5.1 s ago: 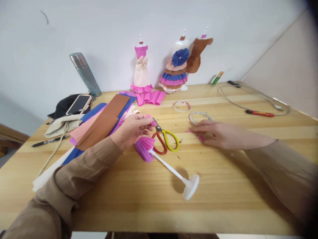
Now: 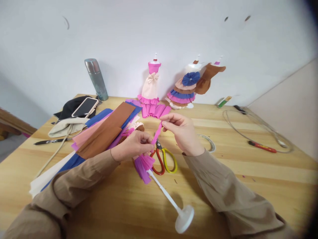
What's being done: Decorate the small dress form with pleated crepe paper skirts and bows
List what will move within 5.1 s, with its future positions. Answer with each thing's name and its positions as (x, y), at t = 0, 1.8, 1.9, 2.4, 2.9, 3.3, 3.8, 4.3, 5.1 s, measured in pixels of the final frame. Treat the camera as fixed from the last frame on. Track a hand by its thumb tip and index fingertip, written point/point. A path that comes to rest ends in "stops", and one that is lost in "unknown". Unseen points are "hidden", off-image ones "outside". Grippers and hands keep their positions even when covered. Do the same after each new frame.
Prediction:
narrow pink crepe paper strip: (157, 134) (131, 115) (132, 116) (138, 121) (140, 124) (141, 124) (146, 127) (144, 137) (144, 140)
cream and brown pleated paper bow: (137, 126) (141, 127) (144, 123) (151, 119) (154, 117) (154, 118) (159, 117) (153, 124) (153, 128)
left hand: (157, 149)/(153, 151) (135, 113)/(133, 115) (136, 114)/(133, 115) (142, 121)/(138, 124) (145, 126)/(141, 127) (145, 124)/(140, 126) (151, 130)/(146, 133) (150, 134)/(147, 135) (148, 137)/(147, 137)
right hand: (161, 122)/(160, 120) (147, 129)/(143, 130) (150, 126)/(145, 126) (156, 126)/(152, 120) (157, 124)/(153, 116) (157, 125)/(158, 122) (162, 124)/(162, 119) (158, 130)/(159, 127) (159, 132)/(155, 127)

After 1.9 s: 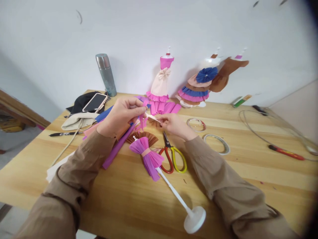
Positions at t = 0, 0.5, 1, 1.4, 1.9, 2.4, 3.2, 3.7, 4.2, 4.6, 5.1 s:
narrow pink crepe paper strip: (144, 112) (149, 117) (151, 120) (151, 121) (157, 124) (155, 134) (155, 137) (155, 133) (158, 126) (159, 126) (155, 121)
cream and brown pleated paper bow: (154, 119) (162, 116) (165, 114) (166, 115) (171, 114) (165, 121) (164, 125) (164, 126) (181, 126) (174, 115) (168, 122)
left hand: (148, 109)/(146, 111) (153, 117)/(148, 120) (156, 122)/(152, 124) (156, 120)/(151, 122) (163, 127)/(157, 129) (161, 131)/(158, 132) (159, 134)/(158, 133) (163, 134)/(160, 134) (167, 128)/(160, 132) (165, 130)/(159, 130) (160, 124)/(152, 123)
right hand: (160, 123)/(154, 123) (166, 123)/(162, 117) (169, 121)/(165, 113) (169, 123)/(170, 119) (175, 121)/(174, 116) (170, 128)/(171, 124) (171, 129)/(166, 124) (167, 126)/(169, 130) (187, 125)/(177, 126) (174, 113)/(170, 118) (166, 117)/(156, 117)

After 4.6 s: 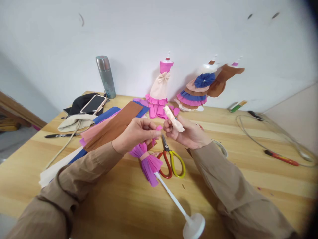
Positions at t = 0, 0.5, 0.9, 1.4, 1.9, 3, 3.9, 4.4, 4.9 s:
narrow pink crepe paper strip: (158, 130) (155, 125) (152, 129) (153, 124) (154, 124) (154, 126) (151, 130) (151, 132) (156, 133)
cream and brown pleated paper bow: (173, 119) (167, 126) (165, 128) (170, 126) (167, 128) (169, 127) (164, 144) (178, 127) (174, 127)
left hand: (165, 134)/(158, 134) (160, 128)/(151, 127) (161, 128)/(152, 128) (161, 128)/(152, 129) (160, 124)/(152, 129) (157, 123)/(151, 129) (146, 127)/(143, 132) (141, 133)/(137, 138) (161, 134)/(157, 140)
right hand: (174, 117)/(169, 122) (165, 121)/(155, 120) (163, 124)/(156, 121) (167, 122)/(161, 121) (166, 125)/(159, 122) (171, 126)/(169, 130) (166, 145)/(168, 148) (177, 127)/(172, 131) (177, 125)/(169, 130)

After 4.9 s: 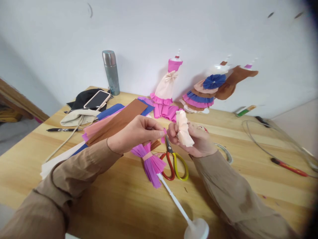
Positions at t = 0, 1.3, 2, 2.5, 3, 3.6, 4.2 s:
cream and brown pleated paper bow: (183, 129) (166, 128) (166, 130) (166, 131) (163, 132) (169, 126) (168, 127)
left hand: (169, 135)/(164, 141) (173, 135)/(161, 136) (170, 135)/(163, 136) (173, 138)/(167, 135) (168, 136)/(164, 138) (167, 125)/(160, 139) (169, 132)/(165, 123)
right hand: (187, 127)/(177, 131) (167, 128)/(169, 131) (168, 132)/(163, 126) (166, 133)/(163, 129) (163, 133)/(167, 137) (171, 128)/(171, 128) (170, 128)/(168, 128)

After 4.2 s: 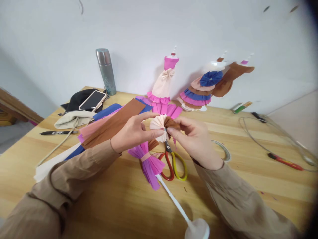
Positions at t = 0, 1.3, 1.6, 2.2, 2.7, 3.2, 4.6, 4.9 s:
cream and brown pleated paper bow: (164, 127) (161, 133) (161, 136) (160, 136) (158, 129) (157, 128) (157, 128) (159, 131)
left hand: (166, 132)/(162, 123) (166, 137)/(158, 139) (166, 143)/(161, 141) (165, 142)/(160, 142) (163, 134)/(155, 135) (163, 131)/(154, 134) (160, 129)/(151, 135) (161, 131)/(155, 136)
right hand: (167, 128)/(165, 128) (167, 132)/(168, 140) (170, 132)/(170, 133) (169, 133)/(168, 133) (166, 133)/(170, 135) (166, 131)/(168, 134) (168, 124)/(168, 116) (157, 132)/(157, 131)

